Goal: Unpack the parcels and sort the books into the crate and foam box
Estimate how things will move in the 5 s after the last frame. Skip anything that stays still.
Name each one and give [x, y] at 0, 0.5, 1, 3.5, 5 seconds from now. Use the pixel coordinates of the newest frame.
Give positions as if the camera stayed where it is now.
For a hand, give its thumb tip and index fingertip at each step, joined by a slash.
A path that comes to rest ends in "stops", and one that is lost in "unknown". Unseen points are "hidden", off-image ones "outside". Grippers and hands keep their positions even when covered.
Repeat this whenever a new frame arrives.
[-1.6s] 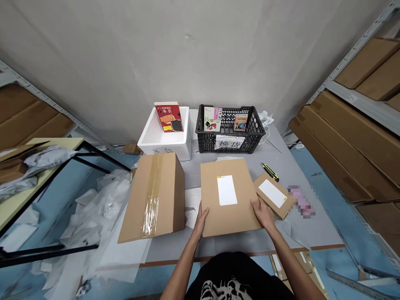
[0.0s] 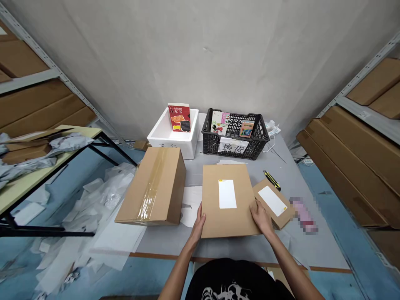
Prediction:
large cardboard box with white labels: [228, 200] [227, 197] [214, 198] [187, 180] [191, 178]
small cardboard box with white labels: [273, 204] [273, 204] [273, 204] [273, 204] [274, 187]
left hand: [204, 213]/[202, 202] [198, 210]/[199, 205] [192, 204]/[193, 197] [135, 188]/[127, 185] [275, 205]/[283, 194]
right hand: [251, 206]/[255, 200] [241, 217]/[242, 199] [234, 204]/[236, 190] [204, 190]/[204, 182] [290, 199]/[278, 194]

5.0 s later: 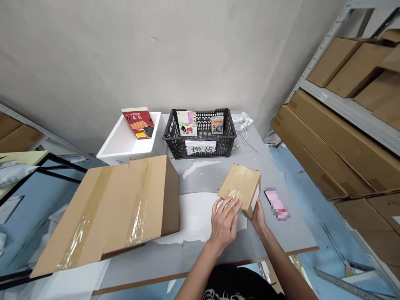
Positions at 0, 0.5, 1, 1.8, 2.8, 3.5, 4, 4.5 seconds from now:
small cardboard box with white labels: [241, 190] [238, 189] [226, 190] [221, 196] [226, 202] [221, 199] stops
left hand: [234, 216]/[242, 202] [209, 211]/[210, 198] [202, 205]/[202, 198] [200, 198]/[201, 199] [217, 207]/[215, 198] [213, 206]/[208, 198] stops
right hand: [257, 198]/[249, 192] [258, 197]/[260, 188] [248, 202]/[252, 189] [227, 179]/[227, 169] [237, 196]/[233, 196] [229, 197]/[226, 195] [244, 180]/[247, 173] [245, 178]/[248, 176]

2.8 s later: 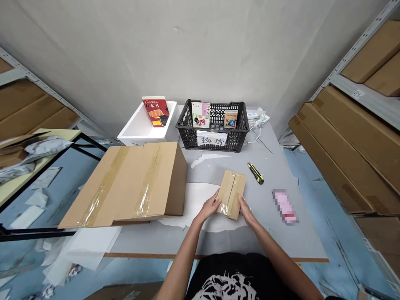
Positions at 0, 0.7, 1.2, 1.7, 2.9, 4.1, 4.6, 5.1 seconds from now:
small cardboard box with white labels: [231, 194] [225, 190] [225, 191] [227, 192] [227, 191] [229, 183] stops
yellow and black utility knife: [256, 173] [256, 173] [253, 167] [252, 169] [256, 170] [232, 163] [230, 159] [228, 159]
left hand: [221, 197]/[220, 189] [216, 196]/[213, 188] [216, 198]/[212, 190] [218, 198]/[213, 191] [235, 194]/[226, 173] [230, 198]/[220, 174] stops
right hand: [243, 190]/[238, 190] [234, 190]/[231, 188] [252, 176]/[256, 170] [253, 175]/[257, 173] [262, 181]/[262, 183] [246, 187]/[244, 179] [245, 181]/[242, 176] [244, 181]/[241, 176]

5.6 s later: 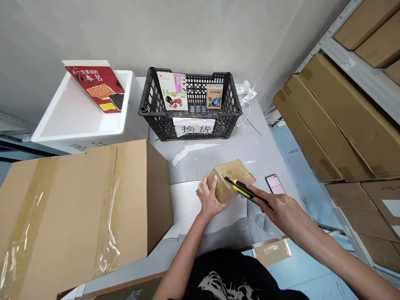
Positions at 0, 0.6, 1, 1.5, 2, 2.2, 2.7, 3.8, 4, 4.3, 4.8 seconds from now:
small cardboard box with white labels: [226, 183] [228, 186] [229, 186] [229, 185] [230, 188] [228, 182] [229, 206] [235, 192] stops
yellow and black utility knife: [246, 191] [253, 198] [257, 202] [261, 209] [266, 216] [273, 208] [249, 187] [243, 186] [242, 188] [242, 191] [242, 194]
left hand: [229, 198]/[216, 175] [230, 201]/[221, 179] [231, 201]/[222, 179] [231, 200]/[223, 178] [232, 203]/[226, 181] [236, 195]/[222, 173] [223, 192]/[217, 187] [227, 183]/[221, 176] stops
right hand: [255, 198]/[246, 186] [264, 206]/[254, 191] [267, 210]/[257, 194] [274, 221]/[263, 203] [279, 228]/[268, 209] [286, 220]/[275, 201] [253, 196]/[251, 182] [247, 197]/[240, 179] [249, 201]/[240, 183] [248, 203]/[240, 185] [248, 206]/[240, 189]

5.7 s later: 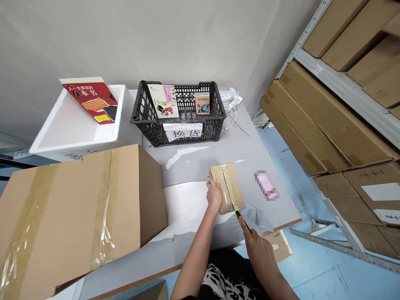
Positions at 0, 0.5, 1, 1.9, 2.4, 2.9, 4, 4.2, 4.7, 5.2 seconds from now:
small cardboard box with white labels: [227, 188] [236, 192] [237, 192] [211, 187] [208, 187] [206, 187] stops
yellow and black utility knife: [242, 222] [261, 224] [286, 207] [247, 182] [242, 183] [236, 183] [233, 184] stops
left hand: [217, 180]/[211, 175] [224, 183]/[223, 169] [250, 203]/[254, 195] [218, 201]/[208, 176] [215, 201]/[204, 176] [212, 202]/[202, 177] stops
right hand: [256, 240]/[240, 217] [274, 237]/[266, 222] [287, 209]/[283, 199] [253, 190]/[245, 178] [249, 189]/[241, 179] [243, 189]/[235, 177] [240, 189]/[233, 178] [240, 190]/[232, 178] [239, 189]/[232, 178] [241, 191]/[232, 181]

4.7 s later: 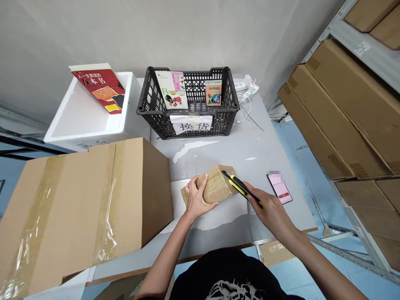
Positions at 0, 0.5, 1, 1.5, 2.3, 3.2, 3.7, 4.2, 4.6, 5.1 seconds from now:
small cardboard box with white labels: [210, 187] [210, 187] [212, 188] [214, 188] [216, 190] [222, 194] [218, 194] [218, 192] [220, 191] [220, 188]
yellow and black utility knife: [242, 188] [243, 190] [247, 198] [255, 206] [255, 185] [253, 196] stops
left hand: [216, 203]/[207, 175] [218, 203]/[208, 175] [219, 203]/[209, 175] [221, 204]/[212, 176] [228, 189]/[213, 176] [220, 191]/[212, 180] [205, 189]/[206, 177] [207, 184]/[205, 182] stops
right hand: [251, 197]/[243, 182] [252, 199]/[243, 186] [258, 208]/[248, 191] [263, 216]/[253, 198] [255, 187]/[254, 184] [227, 188]/[232, 182] [225, 188]/[232, 182] unknown

